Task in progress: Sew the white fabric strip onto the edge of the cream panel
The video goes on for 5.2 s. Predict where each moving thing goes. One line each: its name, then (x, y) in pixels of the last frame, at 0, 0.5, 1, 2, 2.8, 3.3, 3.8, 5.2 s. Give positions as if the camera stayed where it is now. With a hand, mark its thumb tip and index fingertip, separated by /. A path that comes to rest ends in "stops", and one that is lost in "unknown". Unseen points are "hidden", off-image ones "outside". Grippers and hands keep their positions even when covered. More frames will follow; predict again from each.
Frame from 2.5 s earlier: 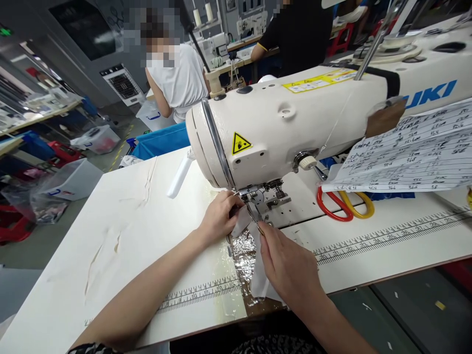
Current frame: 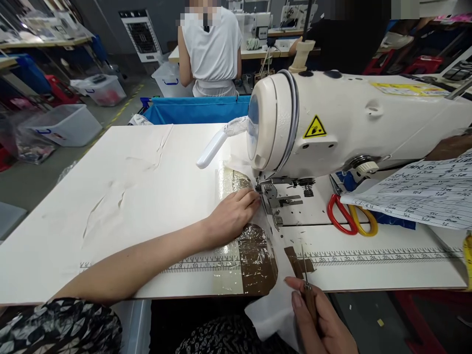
wooden-handled awl: hidden (300, 268) (290, 250) (278, 234) (282, 228) (274, 218) stops
sheer cream fabric panel: (279, 280) (276, 269) (269, 259) (257, 249) (259, 235) (257, 231) stops
left hand: (250, 207)/(262, 202) (252, 205)/(262, 204) (251, 205)/(260, 205) (252, 208)/(256, 202) (256, 196)/(255, 202) (261, 195)/(255, 200) (256, 196)/(255, 200) (255, 193)/(253, 198)

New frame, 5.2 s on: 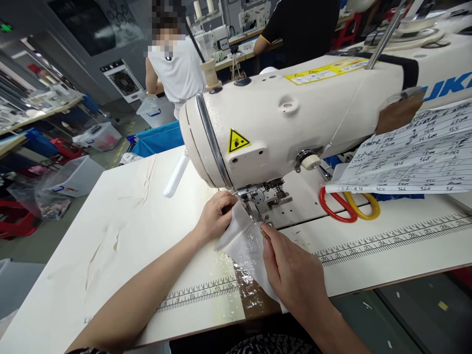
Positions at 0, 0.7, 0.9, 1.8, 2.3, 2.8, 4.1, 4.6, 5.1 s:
wooden-handled awl: (260, 228) (257, 224) (256, 223) (257, 224) (281, 283) (271, 276) (254, 244) (248, 236) (257, 251)
sheer cream fabric panel: (244, 243) (245, 245) (245, 245) (247, 250) (248, 278) (244, 280) (243, 268) (234, 248) (236, 238)
left hand: (238, 204)/(239, 209) (241, 208)/(242, 208) (240, 206)/(239, 209) (237, 209)/(249, 213) (246, 221)/(251, 214) (240, 229)/(252, 215) (248, 240)/(253, 218) (242, 227)/(245, 211) (247, 235)/(249, 221)
right hand: (270, 238)/(261, 226) (267, 236)/(260, 224) (267, 237)/(260, 224) (268, 235)/(261, 223) (289, 301)/(277, 280) (279, 293)/(271, 268) (266, 254)/(258, 244) (256, 247)/(255, 238) (261, 262)/(254, 254)

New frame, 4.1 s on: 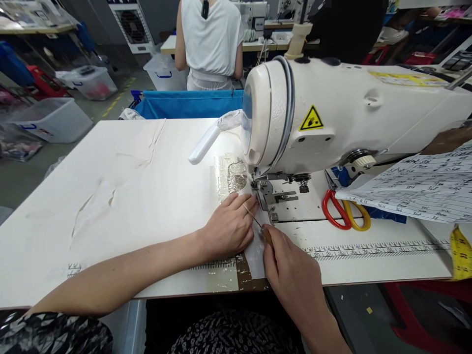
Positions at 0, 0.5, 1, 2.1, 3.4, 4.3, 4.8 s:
wooden-handled awl: (262, 228) (258, 220) (264, 235) (304, 246) (259, 231) (259, 239) hidden
sheer cream fabric panel: (254, 246) (248, 227) (249, 219) (238, 188) (232, 176) (228, 165) (219, 172)
white fabric strip: hidden hidden (266, 223) (266, 223) (260, 213) (258, 226) (258, 226)
left hand: (253, 224)/(261, 206) (249, 211)/(254, 198) (254, 219)/(255, 207) (256, 224)/(258, 207) (250, 210)/(255, 201) (241, 195)/(249, 189) (139, 241)/(139, 228)
right hand: (275, 239)/(264, 229) (267, 230)/(262, 223) (267, 245)/(259, 237) (297, 253)/(291, 242) (254, 229)/(251, 219) (253, 252)/(249, 237) unknown

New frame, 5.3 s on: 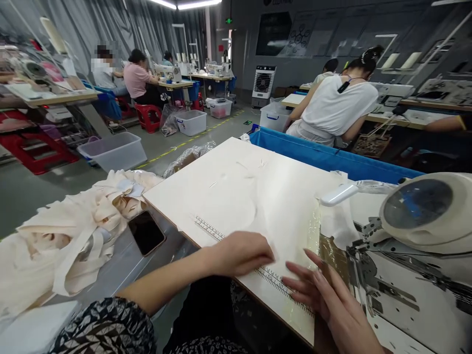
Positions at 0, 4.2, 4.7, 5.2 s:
sheer cream fabric panel: (277, 216) (348, 320) (359, 313) (371, 317)
left hand: (272, 260)/(270, 263) (350, 284)/(353, 270) stops

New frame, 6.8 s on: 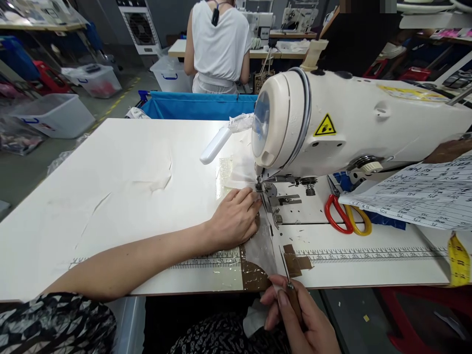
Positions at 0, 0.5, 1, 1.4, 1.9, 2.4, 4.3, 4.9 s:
wooden-handled awl: (291, 289) (287, 272) (314, 290) (284, 249) (273, 211) (273, 211) hidden hidden
sheer cream fabric panel: (262, 248) (265, 245) (274, 273) (272, 259) (266, 240) (267, 239) (279, 267) (268, 271)
white fabric strip: (278, 254) (274, 245) (279, 245) (279, 226) hidden hidden hidden hidden
left hand: (257, 218)/(261, 201) (255, 218)/(260, 201) (256, 198)/(256, 201) (258, 196)/(255, 198) (261, 198)/(259, 199) (258, 196)/(259, 196) (254, 213)/(262, 207) (247, 209)/(262, 202)
right hand: (280, 286)/(267, 276) (278, 273)/(266, 263) (289, 292)/(272, 274) (286, 257)/(276, 241) (282, 225)/(273, 215) (281, 224)/(272, 214) unknown

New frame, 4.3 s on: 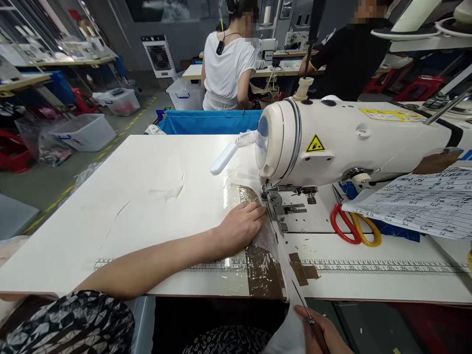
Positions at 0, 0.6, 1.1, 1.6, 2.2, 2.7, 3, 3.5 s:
wooden-handled awl: hidden hidden (305, 274) (296, 253) (289, 238) (286, 235) (275, 240) (285, 242)
sheer cream fabric panel: (285, 275) (274, 278) (279, 274) (276, 263) (268, 258) (265, 253) (256, 250) (261, 244)
white fabric strip: hidden hidden (283, 248) (281, 238) (278, 227) hidden hidden hidden
left hand: (259, 220)/(267, 216) (253, 217)/(267, 211) (261, 210)/(265, 210) (255, 209)/(265, 209) (256, 212)/(265, 211) (256, 213)/(264, 206) (261, 210)/(264, 208) (259, 200)/(258, 205)

